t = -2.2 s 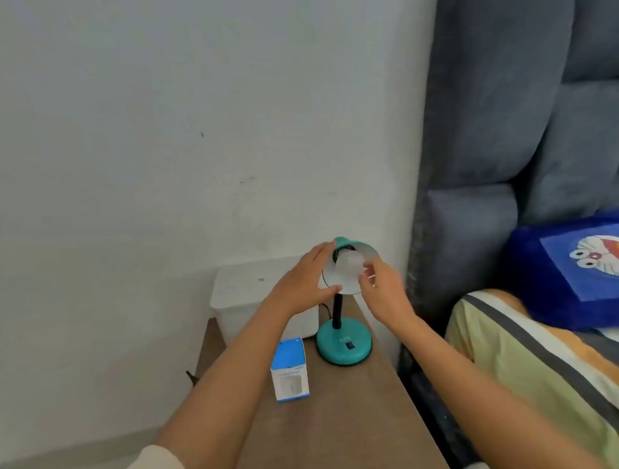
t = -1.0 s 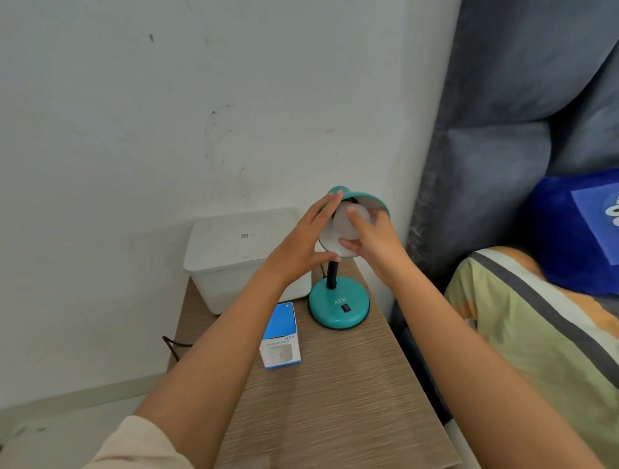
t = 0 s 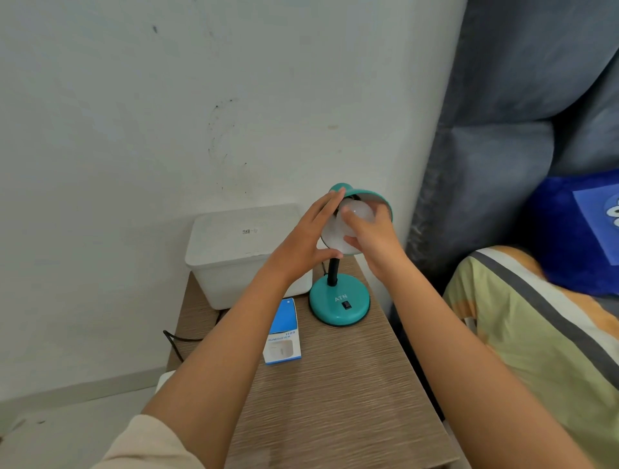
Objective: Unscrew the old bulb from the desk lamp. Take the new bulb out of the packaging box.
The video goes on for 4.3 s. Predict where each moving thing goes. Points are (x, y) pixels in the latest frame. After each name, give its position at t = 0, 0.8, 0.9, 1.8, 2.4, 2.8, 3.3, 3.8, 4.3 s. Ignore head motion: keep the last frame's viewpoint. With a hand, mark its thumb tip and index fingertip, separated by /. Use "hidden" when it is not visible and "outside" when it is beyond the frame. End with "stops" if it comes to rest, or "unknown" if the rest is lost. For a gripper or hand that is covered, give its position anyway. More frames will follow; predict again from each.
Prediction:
white light bulb: (354, 218) (354, 217) (354, 219) (351, 216) (360, 223) (346, 309) (316, 333) (311, 349) (311, 349)
left hand: (341, 254)/(340, 189) (343, 252)/(341, 188) (343, 253)/(341, 189) (342, 254)/(341, 188) (340, 252)/(335, 186) (298, 298)/(269, 266) (289, 340)/(257, 297) (292, 346)/(264, 301) (292, 347)/(262, 304)
right hand: (347, 203)/(362, 199) (351, 200)/(353, 203) (350, 203)/(358, 203) (347, 202)/(358, 201) (343, 225)/(363, 210) (332, 314)/(348, 288) (310, 344)/(325, 316) (284, 322)/(280, 305) (278, 331)/(279, 315)

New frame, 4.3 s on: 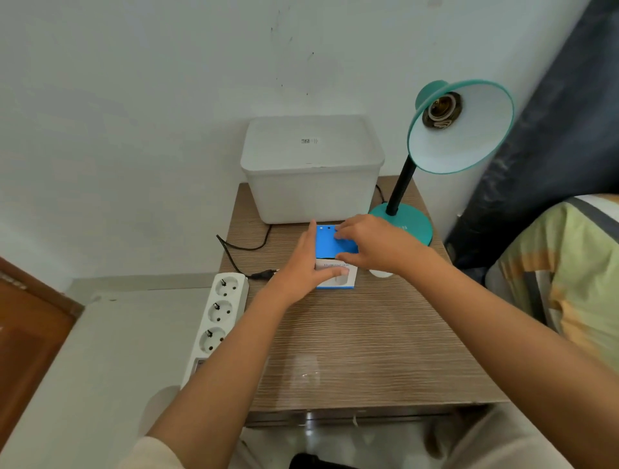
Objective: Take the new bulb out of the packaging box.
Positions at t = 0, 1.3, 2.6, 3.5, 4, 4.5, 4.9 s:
white light bulb: hidden (335, 255) (358, 249) (374, 229) (362, 236) stops
blue and white bulb carton: (335, 255) (337, 269) (336, 265) stops
right hand: (336, 250)/(337, 235) (328, 261)/(336, 256) (349, 255)/(350, 235) (360, 232)/(367, 216) (353, 245)/(361, 218) (351, 247)/(362, 219) (353, 243)/(364, 217)

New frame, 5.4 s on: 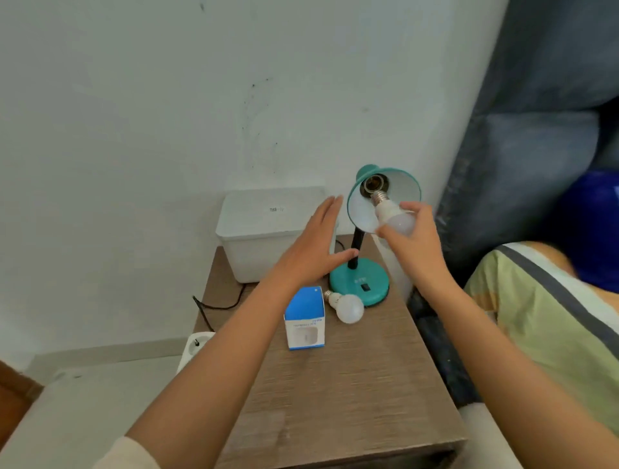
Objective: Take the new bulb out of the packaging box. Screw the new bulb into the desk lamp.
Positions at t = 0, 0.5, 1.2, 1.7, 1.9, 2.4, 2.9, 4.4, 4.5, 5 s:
white light bulb: (395, 217) (390, 196) (385, 193) stops
left hand: (357, 251)/(337, 197) (380, 234)/(373, 166) (374, 237)/(370, 170) stops
right hand: (375, 227)/(398, 202) (379, 192)/(401, 178) (372, 190)/(394, 192) (371, 192)/(393, 189) (371, 193)/(388, 195) (370, 196)/(393, 191) (368, 199)/(398, 188) (369, 198)/(392, 189) (371, 195)/(392, 192) (372, 198)/(398, 176)

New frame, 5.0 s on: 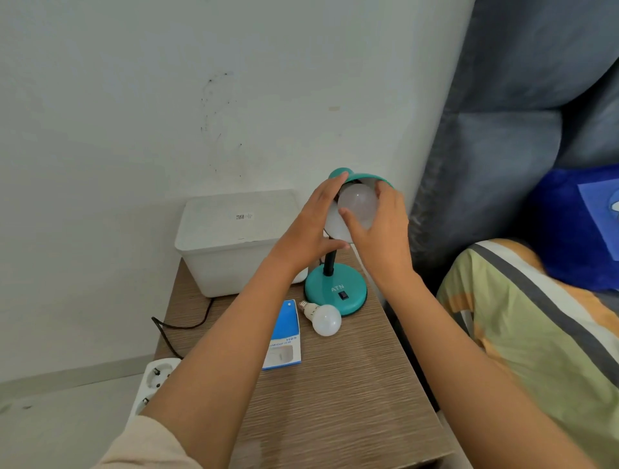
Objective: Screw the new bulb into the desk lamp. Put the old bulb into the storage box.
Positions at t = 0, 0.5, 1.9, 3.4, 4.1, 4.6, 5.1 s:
white storage box lid: (242, 219) (242, 219) (238, 216) (244, 218) (244, 217) (240, 201) (196, 225)
left hand: (350, 245)/(341, 175) (348, 244)/(337, 176) (202, 233)/(167, 215) (216, 232)/(195, 220) (204, 216)/(198, 219) (197, 217)/(175, 207) (134, 256)/(97, 231)
right hand: (345, 205)/(372, 180) (340, 205)/(366, 181) (282, 218)/(298, 218) (295, 215)/(305, 207) (292, 212)/(303, 206) (288, 193)/(303, 181) (251, 233)/(273, 207)

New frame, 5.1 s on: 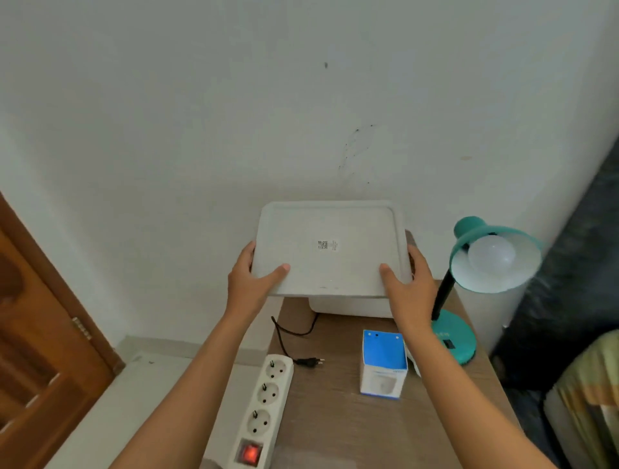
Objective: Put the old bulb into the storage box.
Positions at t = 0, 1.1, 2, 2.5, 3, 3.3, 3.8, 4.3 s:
white light bulb: (414, 363) (414, 363) (414, 363) (419, 353) (415, 304) (380, 242) (368, 248) (346, 263)
white storage box lid: (331, 248) (374, 467) (375, 455) stops
left hand: (287, 265)/(263, 240) outside/(298, 465) (345, 374)/(319, 342) (357, 270)/(310, 249) (358, 269)/(306, 244) (358, 269)/(307, 243) (354, 270)/(305, 242) (338, 346)/(314, 329)
right hand: (381, 264)/(403, 244) outside (443, 416)/(456, 395) (410, 360)/(426, 344) (404, 311)/(421, 291) (372, 246)/(387, 231) (361, 246)/(379, 240) (416, 337)/(426, 319)

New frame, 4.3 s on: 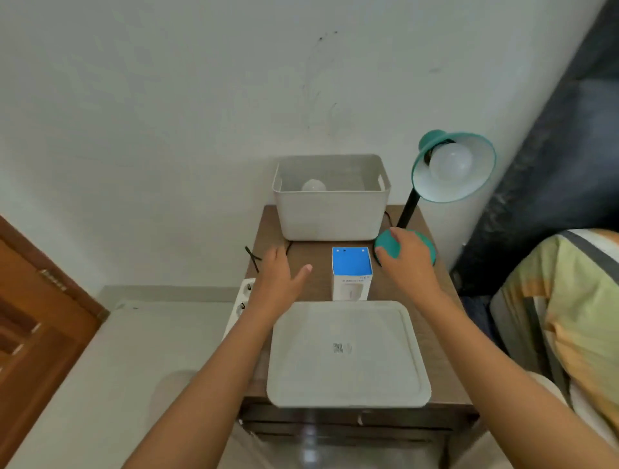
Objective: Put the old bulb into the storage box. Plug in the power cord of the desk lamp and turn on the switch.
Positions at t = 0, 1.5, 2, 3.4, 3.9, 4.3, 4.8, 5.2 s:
white storage box lid: (346, 352) (335, 256) (322, 178) (328, 171) stops
black power plug with cord: (284, 285) (284, 285) (284, 285) (284, 285) (281, 286) (280, 267) (253, 288) (250, 291)
left hand: (309, 265)/(286, 254) (294, 261)/(262, 244) (293, 174)/(271, 171) (288, 174)/(271, 170) (269, 306)/(239, 286) (264, 307)/(233, 285) stops
right hand: (380, 250)/(390, 235) (396, 260)/(413, 239) (368, 173)/(379, 166) (356, 177)/(360, 175) (283, 272)/(281, 265) (273, 267)/(271, 265) (253, 293)/(247, 290) (244, 296)/(244, 291)

